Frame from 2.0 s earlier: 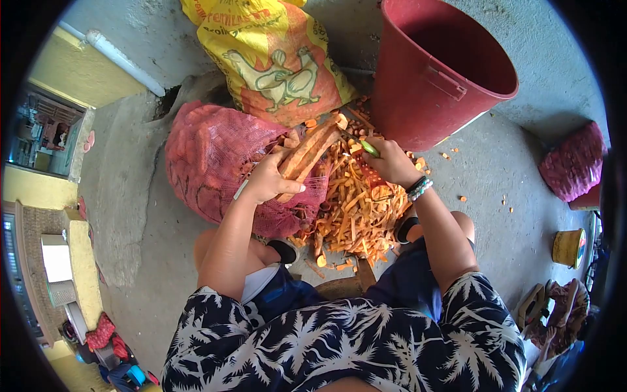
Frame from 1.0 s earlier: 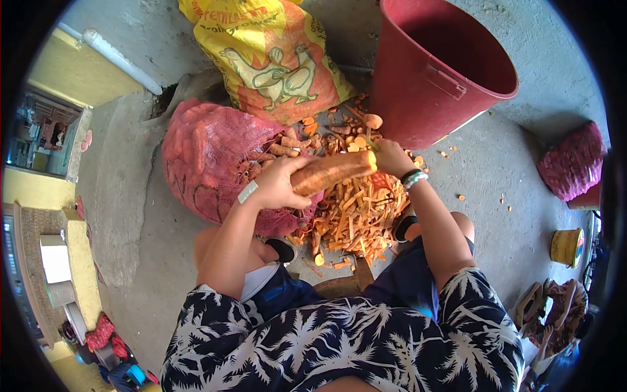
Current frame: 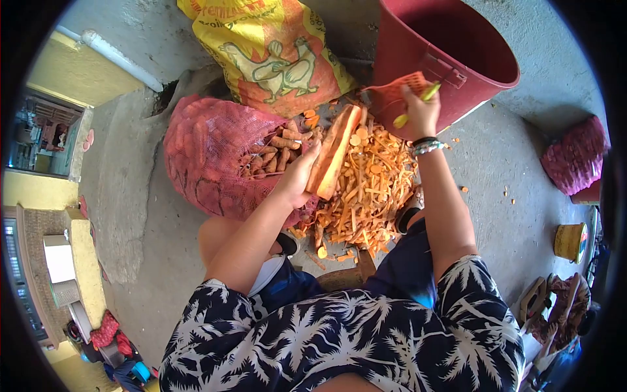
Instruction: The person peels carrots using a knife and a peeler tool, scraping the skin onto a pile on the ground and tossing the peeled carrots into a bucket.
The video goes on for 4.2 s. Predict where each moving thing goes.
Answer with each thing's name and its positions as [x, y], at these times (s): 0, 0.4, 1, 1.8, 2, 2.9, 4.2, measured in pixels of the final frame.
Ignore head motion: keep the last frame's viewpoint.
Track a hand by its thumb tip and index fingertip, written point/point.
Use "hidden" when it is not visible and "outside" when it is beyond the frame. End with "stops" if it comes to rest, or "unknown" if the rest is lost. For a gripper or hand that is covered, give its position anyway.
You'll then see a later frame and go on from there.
large carrot: [333, 152] [322, 134] [334, 149] [307, 133] [296, 130] [327, 141] [329, 143]
orange plastic peeler: [397, 92] [340, 138] [356, 116] [387, 102] [341, 134] [354, 117] [364, 108]
green-handled knife: [428, 94] [372, 114] [388, 103] [419, 102] [383, 121] [385, 104] [400, 102]
left hand: [314, 141]/[335, 148] [306, 133]/[323, 135] [315, 136]/[331, 142] [289, 129]/[307, 126] [278, 130]/[300, 125] [303, 130]/[329, 134] [308, 129]/[331, 135]
right hand: [397, 89]/[405, 83] [350, 126]/[354, 107] [363, 109]/[369, 97] [390, 99]/[398, 92] [355, 122]/[364, 111] [365, 107]/[371, 95] [371, 104]/[377, 93]

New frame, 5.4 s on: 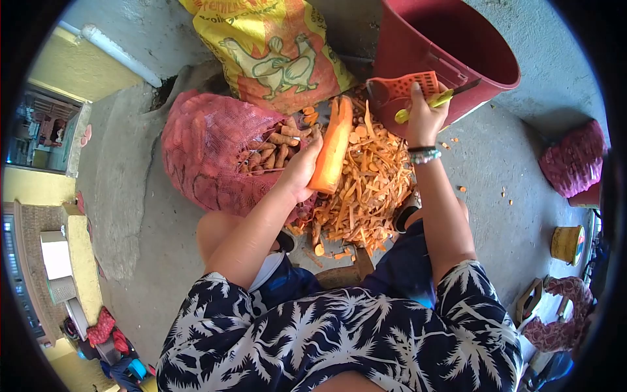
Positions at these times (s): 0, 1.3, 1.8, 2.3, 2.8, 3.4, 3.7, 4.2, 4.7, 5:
large carrot: [333, 145] [320, 132] [325, 142] [332, 147] [318, 134] [310, 142] [331, 141] [334, 153] [335, 159] [339, 162]
orange plastic peeler: [404, 87] [347, 134] [380, 97] [399, 91] [352, 133] [364, 114] [349, 121] [359, 131] [359, 128] [411, 93]
green-handled knife: [439, 99] [390, 119] [419, 101] [431, 97] [393, 123] [402, 114] [382, 110] [401, 120] [399, 120] [446, 102]
left hand: [318, 134]/[336, 139] [307, 127]/[325, 126] [312, 136]/[332, 137] [319, 139]/[340, 141] [300, 125]/[326, 125] [301, 133]/[319, 135] [308, 135]/[331, 139] [317, 140]/[341, 152] [343, 184]/[339, 153] [341, 197]/[336, 161]
right hand: [406, 86]/[419, 81] [360, 123]/[367, 112] [392, 93]/[401, 91] [403, 86]/[412, 84] [361, 126]/[372, 115] [376, 108]/[384, 102] [363, 111]/[372, 102] [377, 116]/[386, 107] [377, 112]/[388, 103] [417, 90]/[426, 89]

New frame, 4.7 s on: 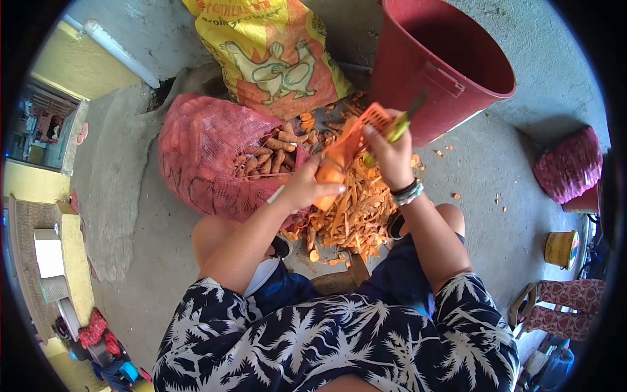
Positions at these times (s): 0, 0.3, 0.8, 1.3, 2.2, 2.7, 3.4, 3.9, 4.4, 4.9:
large carrot: [335, 165] [338, 168] [329, 170] [321, 165] [307, 160] [304, 158] [310, 159] [311, 160] [314, 162] [329, 169]
orange plastic peeler: [360, 134] [410, 101] [385, 117] [409, 109] [365, 201] [376, 129] [370, 134] [403, 115] [427, 114] [384, 110]
green-handled knife: [398, 127] [444, 110] [417, 110] [440, 109] [344, 156] [397, 119] [391, 135] [427, 120] [452, 125] [410, 115]
left hand: [343, 189]/[338, 159] [340, 202]/[335, 167] [321, 192]/[319, 161] [304, 186]/[306, 158] [289, 178]/[290, 153] [296, 184]/[288, 160] [300, 180]/[291, 160] [302, 181]/[294, 160] [310, 189]/[299, 171] [325, 184]/[325, 161]
right hand: [377, 119]/[388, 111] [415, 99]/[425, 98] [399, 107]/[408, 106] [414, 104]/[423, 103] [361, 165]/[364, 161] [383, 126]/[390, 122] [371, 134]/[387, 121] [407, 113]/[424, 107] [426, 113]/[441, 113] [396, 109]/[411, 100]

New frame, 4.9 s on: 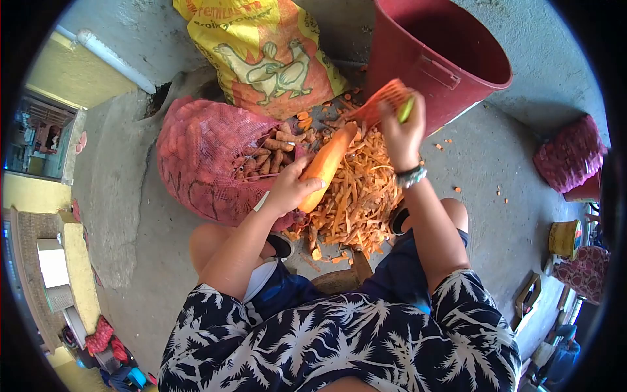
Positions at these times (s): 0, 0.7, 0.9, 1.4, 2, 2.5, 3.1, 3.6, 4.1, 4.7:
large carrot: [326, 167] [325, 164] [314, 149] [327, 159] [288, 133] [295, 134] [304, 137] [322, 153] [312, 150] [323, 149]
orange plastic peeler: [378, 105] [417, 100] [386, 112] [366, 104] [334, 179] [339, 180] [342, 176] [370, 150] [392, 130] [354, 106]
green-handled knife: [406, 109] [443, 114] [417, 119] [398, 102] [324, 162] [323, 161] [326, 158] [339, 130] [393, 102] [385, 97]
left hand: [322, 183]/[322, 159] [304, 170]/[335, 170] [297, 144]/[325, 148] [310, 145]/[332, 152] [270, 129]/[289, 125] [281, 131]/[299, 128] [286, 133]/[305, 132] [306, 148]/[325, 150] [295, 143]/[317, 147] [307, 141]/[327, 143]
right hand: [390, 103]/[405, 94] [423, 98]/[433, 99] [399, 106]/[408, 101] [374, 102]/[384, 92] [334, 170]/[335, 156] [338, 165]/[338, 149] [342, 164]/[344, 152] [351, 135]/[352, 125] [398, 115]/[406, 107] [357, 108]/[365, 92]

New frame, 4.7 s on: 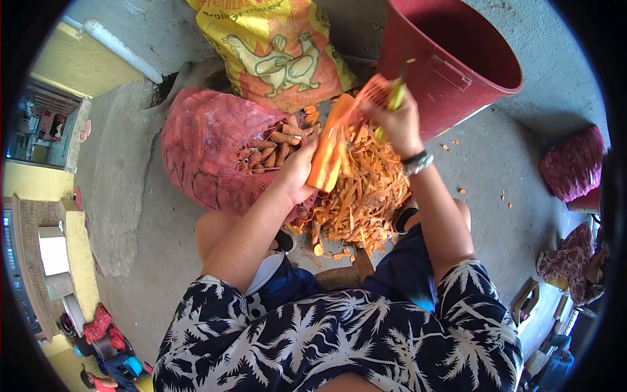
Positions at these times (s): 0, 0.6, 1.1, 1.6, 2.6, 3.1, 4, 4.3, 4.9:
large carrot: [331, 145] [341, 157] [331, 138] [308, 122] [339, 160] [335, 165] [312, 160] [317, 161] [294, 139]
orange plastic peeler: [364, 103] [398, 88] [356, 111] [406, 97] [387, 98] [388, 95] [354, 163] [361, 170] [383, 148]
green-handled knife: [397, 95] [429, 89] [389, 98] [429, 118] [411, 110] [414, 91] [341, 140] [342, 145] [378, 125]
left hand: [315, 136]/[335, 138] [325, 146]/[344, 152] [317, 131]/[336, 136] [313, 131]/[319, 120] [345, 172]/[349, 168] [343, 171]/[341, 172] [322, 162]/[324, 164] [330, 166]/[329, 168] [286, 128]/[305, 138]
right hand: [368, 105]/[376, 89] [400, 85]/[411, 81] [359, 108]/[369, 97] [415, 98]/[416, 100] [392, 95]/[389, 97] [388, 90]/[399, 84] [353, 146]/[357, 134] [358, 150]/[359, 138] [384, 134]/[390, 127]

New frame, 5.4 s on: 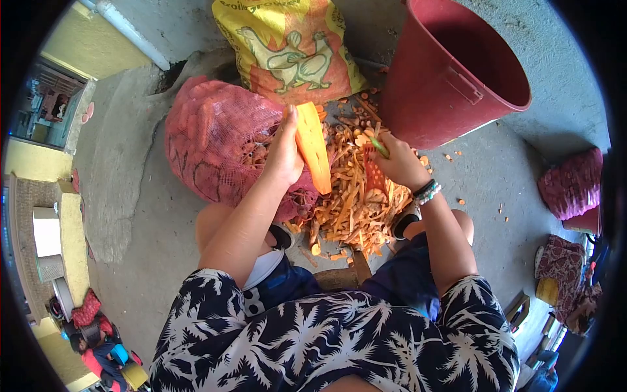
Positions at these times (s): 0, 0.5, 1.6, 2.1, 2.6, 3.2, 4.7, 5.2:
large carrot: [312, 147] [320, 156] [328, 168] [324, 165] [340, 175] [329, 151] [326, 157] [506, 34]
orange plastic peeler: [374, 171] [358, 148] [360, 121] [416, 109] [378, 113] [407, 106] [448, 108] [433, 113]
green-handled knife: [377, 145] [396, 131] [392, 110] [452, 110] [414, 111] [440, 118] [468, 135] [460, 133]
left hand: [287, 109]/[312, 112] [308, 111]/[319, 110] [318, 121]/[344, 134] [326, 129]/[328, 123] [351, 177]/[342, 124] [323, 125]/[303, 117] [340, 158]/[332, 139] [460, 17]/outside
right hand: [374, 157]/[378, 146] [362, 147]/[371, 127] [369, 116]/[377, 104] [423, 105]/[430, 101] [393, 109]/[398, 106] [417, 106]/[423, 107] [457, 117]/[462, 117] [446, 117]/[445, 119]

